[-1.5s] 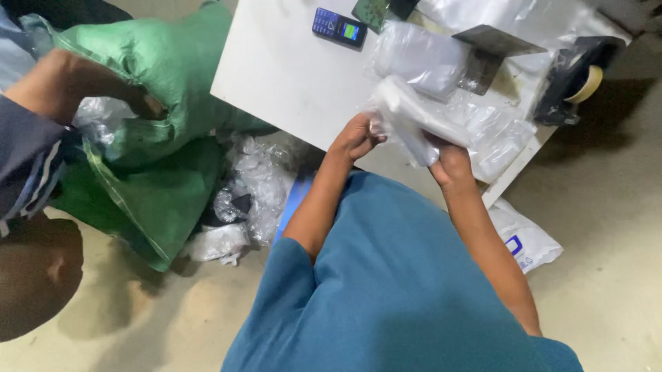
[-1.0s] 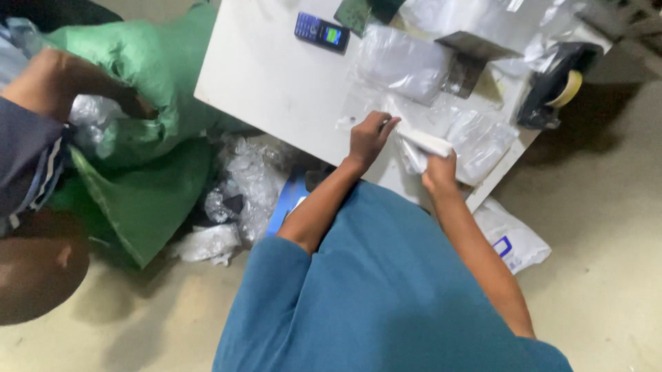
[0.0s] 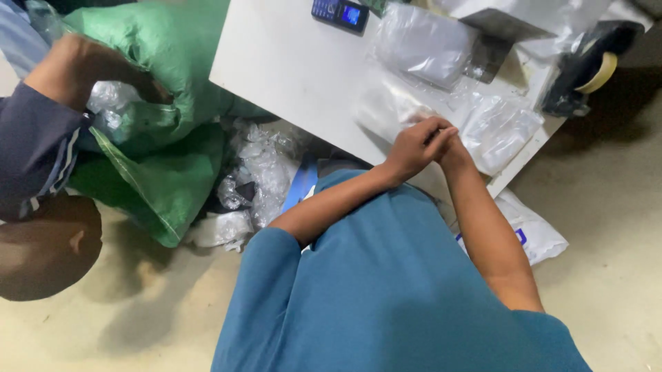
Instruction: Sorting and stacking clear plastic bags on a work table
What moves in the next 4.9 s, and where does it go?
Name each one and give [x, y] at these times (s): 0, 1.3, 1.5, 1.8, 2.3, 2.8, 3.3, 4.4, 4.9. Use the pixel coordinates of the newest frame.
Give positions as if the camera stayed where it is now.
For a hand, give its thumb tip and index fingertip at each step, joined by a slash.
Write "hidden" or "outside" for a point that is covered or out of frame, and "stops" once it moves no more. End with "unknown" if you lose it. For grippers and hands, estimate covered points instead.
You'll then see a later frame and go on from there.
folded bundle of clear plastic bags: [395, 112] [387, 146] [393, 144] [430, 126] [466, 106] [456, 119] [545, 110] [550, 92] [550, 92]
folded stack of clear plastic bags: [426, 44] [426, 44] [426, 44] [426, 44] [426, 44] [426, 44] [427, 46] [497, 111] [490, 110]
single clear plastic bag: hidden hidden hidden hidden hidden hidden hidden outside [440, 18]
left hand: [456, 132]/[455, 128] [386, 128]/[382, 121] [385, 126]/[383, 108] [404, 119]/[395, 118] [423, 120]/[423, 121] [436, 134]/[437, 134] [434, 53]/[444, 32] [416, 12]/[401, 14] [386, 56]/[386, 57]
right hand: [429, 111]/[422, 110] [394, 129]/[404, 126] [394, 124]/[409, 114] [527, 105]/[535, 106] [559, 128]/[556, 136] [455, 132]/[450, 146] [521, 119]/[566, 109] [502, 126]/[510, 123] [494, 128]/[513, 124]

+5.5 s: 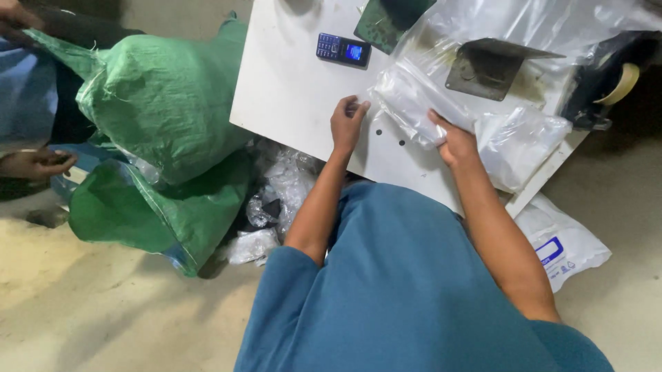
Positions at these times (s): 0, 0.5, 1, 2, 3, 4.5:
folded stack of clear plastic bags: [416, 101] [445, 88] stops
stack of clear plastic bags: [517, 23] [517, 23] [502, 19] [582, 77] [428, 188] [420, 137]
stack of clear plastic bags: hidden outside outside [353, 105] [343, 121] [343, 121]
left hand: [369, 102]/[355, 97] [334, 30]/[342, 30] outside [329, 83]/[308, 88] [411, 241]/[413, 228] [410, 144]/[421, 144]
right hand: [430, 115]/[442, 106] [558, 76]/[557, 78] [535, 67]/[525, 33] [646, 173]/[648, 97] [494, 75]/[502, 76] [418, 166]/[423, 131]

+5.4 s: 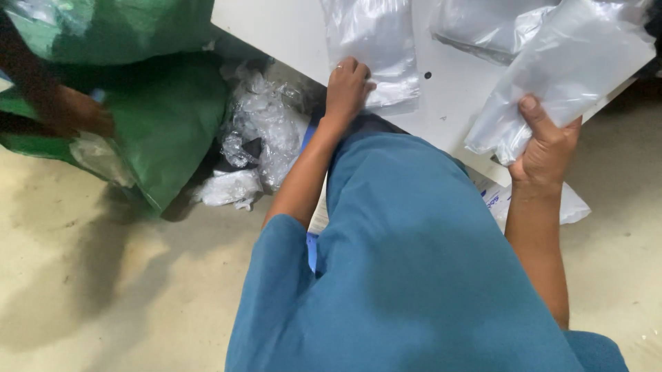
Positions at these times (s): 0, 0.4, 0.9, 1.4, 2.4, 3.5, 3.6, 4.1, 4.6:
stack of clear plastic bags: [559, 77] [554, 75] [532, 85] [494, 76] [457, 75] [424, 102] [427, 111] stops
stack of clear plastic bags: [372, 46] [369, 42] [374, 25] [373, 26] [365, 13] [365, 13] [365, 13] [396, 52] [417, 140]
left hand: [372, 85]/[365, 76] [382, 77]/[383, 69] [389, 63]/[386, 63] [383, 59]/[373, 68] [390, 38]/[399, 65] [378, 55]/[376, 40] [338, 48]/[306, 39] [385, 110]/[375, 74] [400, 157]/[391, 90]
right hand: [522, 100]/[560, 74] [517, 95]/[555, 71] [514, 102]/[550, 110] [478, 92]/[511, 67] [437, 83]/[458, 66] [467, 97]/[474, 83] [479, 77]/[476, 59] [438, 59]/[424, 52] [426, 172]/[418, 144]

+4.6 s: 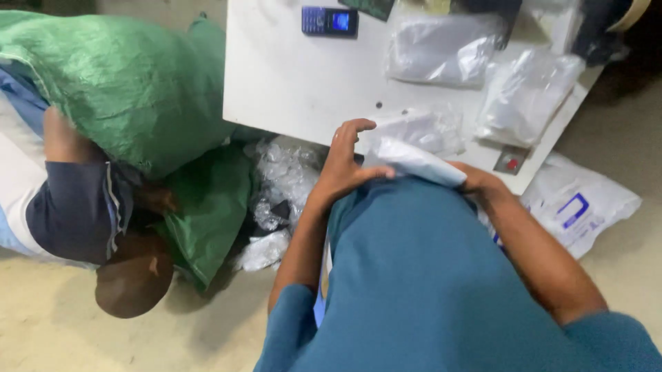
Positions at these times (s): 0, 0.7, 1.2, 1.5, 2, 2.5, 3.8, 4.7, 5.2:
stack of clear plastic bags: [422, 128] [422, 128] [390, 86] [411, 88] [402, 87] [547, 93] [466, 72] [582, 123] [480, 64]
stack of clear plastic bags: [416, 162] [438, 101] [458, 82] [420, 84] [405, 83] [547, 93] [466, 72] [583, 122] [479, 65]
left hand: [395, 180]/[375, 126] [416, 103]/[414, 96] [399, 117]/[399, 111] [401, 109]/[398, 81] [398, 104]/[394, 86] outside [328, 207]/[317, 206] outside [378, 84]/[374, 85]
right hand: [442, 191]/[429, 167] [438, 124]/[445, 109] [455, 99]/[465, 89] [421, 97]/[424, 81] [414, 94]/[420, 85] [544, 113]/[569, 111] [485, 84]/[499, 82] [577, 144]/[599, 143] [491, 77]/[507, 73]

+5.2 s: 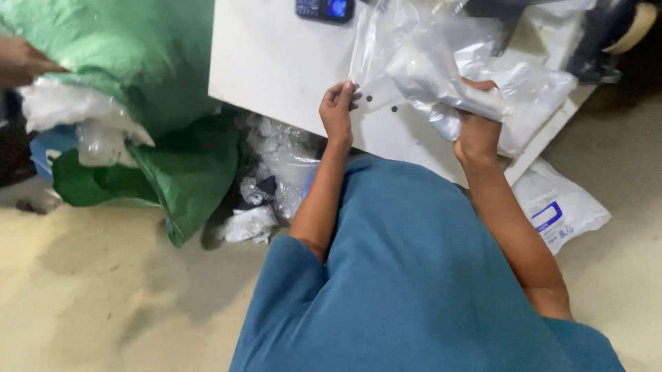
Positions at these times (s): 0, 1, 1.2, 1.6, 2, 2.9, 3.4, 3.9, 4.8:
stack of clear plastic bags: [440, 81] [398, 101] [399, 104] [397, 108] [388, 98] [389, 115] [389, 75] [391, 95] [379, 129]
stack of clear plastic bags: [440, 81] [398, 101] [399, 104] [397, 108] [388, 98] [389, 115] [389, 75] [391, 95] [379, 129]
single clear plastic bag: [374, 46] [341, 72] [347, 74] [344, 80] [307, 90] [319, 69] [361, 65] [391, 95] [379, 129]
left hand: [349, 84]/[347, 83] [312, 130]/[312, 128] [309, 120]/[310, 125] [304, 125]/[307, 128] [259, 104]/[264, 102] [355, 75]/[356, 73] [415, 94]/[414, 87] [419, 117]/[427, 95] [376, 119]/[371, 109]
right hand: [452, 92]/[467, 91] [405, 112]/[410, 107] [403, 109]/[409, 105] [402, 113]/[411, 108] [392, 105]/[399, 102] [387, 122]/[387, 118] [424, 116]/[414, 105] [439, 91]/[445, 84] [383, 124]/[392, 87]

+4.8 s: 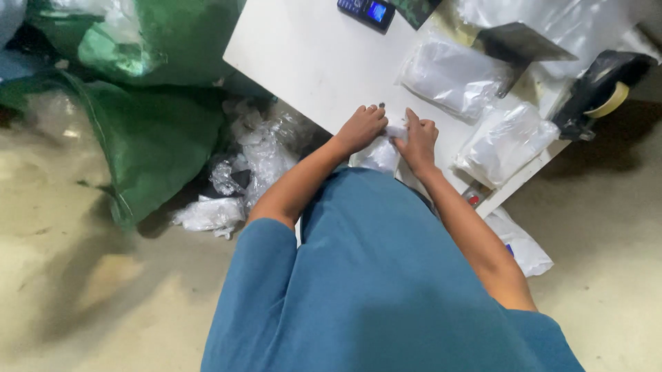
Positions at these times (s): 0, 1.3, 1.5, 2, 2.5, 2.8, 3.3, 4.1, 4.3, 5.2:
stack of clear plastic bags: [383, 145] [420, 28] [420, 28] hidden hidden hidden hidden hidden hidden hidden
stack of clear plastic bags: [383, 145] [420, 28] [420, 28] hidden hidden hidden hidden hidden hidden hidden
single clear plastic bag: [383, 145] [420, 28] [420, 28] hidden hidden hidden hidden hidden hidden hidden
stack of clear plastic bags: [564, 26] [564, 26] [549, 3] [546, 11] [540, 26] [430, 160] [422, 165] [469, 127] [494, 135] [497, 140]
stack of clear plastic bags: hidden outside outside outside [412, 55] [408, 71] [408, 71] [408, 71] [403, 87] [408, 75]
left hand: [385, 134]/[382, 124] outside outside [413, 14]/[403, 7] [409, 52]/[383, 31] [404, 170]/[410, 158] [397, 171]/[400, 140] [409, 128]/[400, 123] [391, 114]/[383, 115] [396, 110]/[395, 111]
right hand: [390, 140]/[407, 109] [569, 71]/[557, 78] [553, 34]/[545, 45] unknown

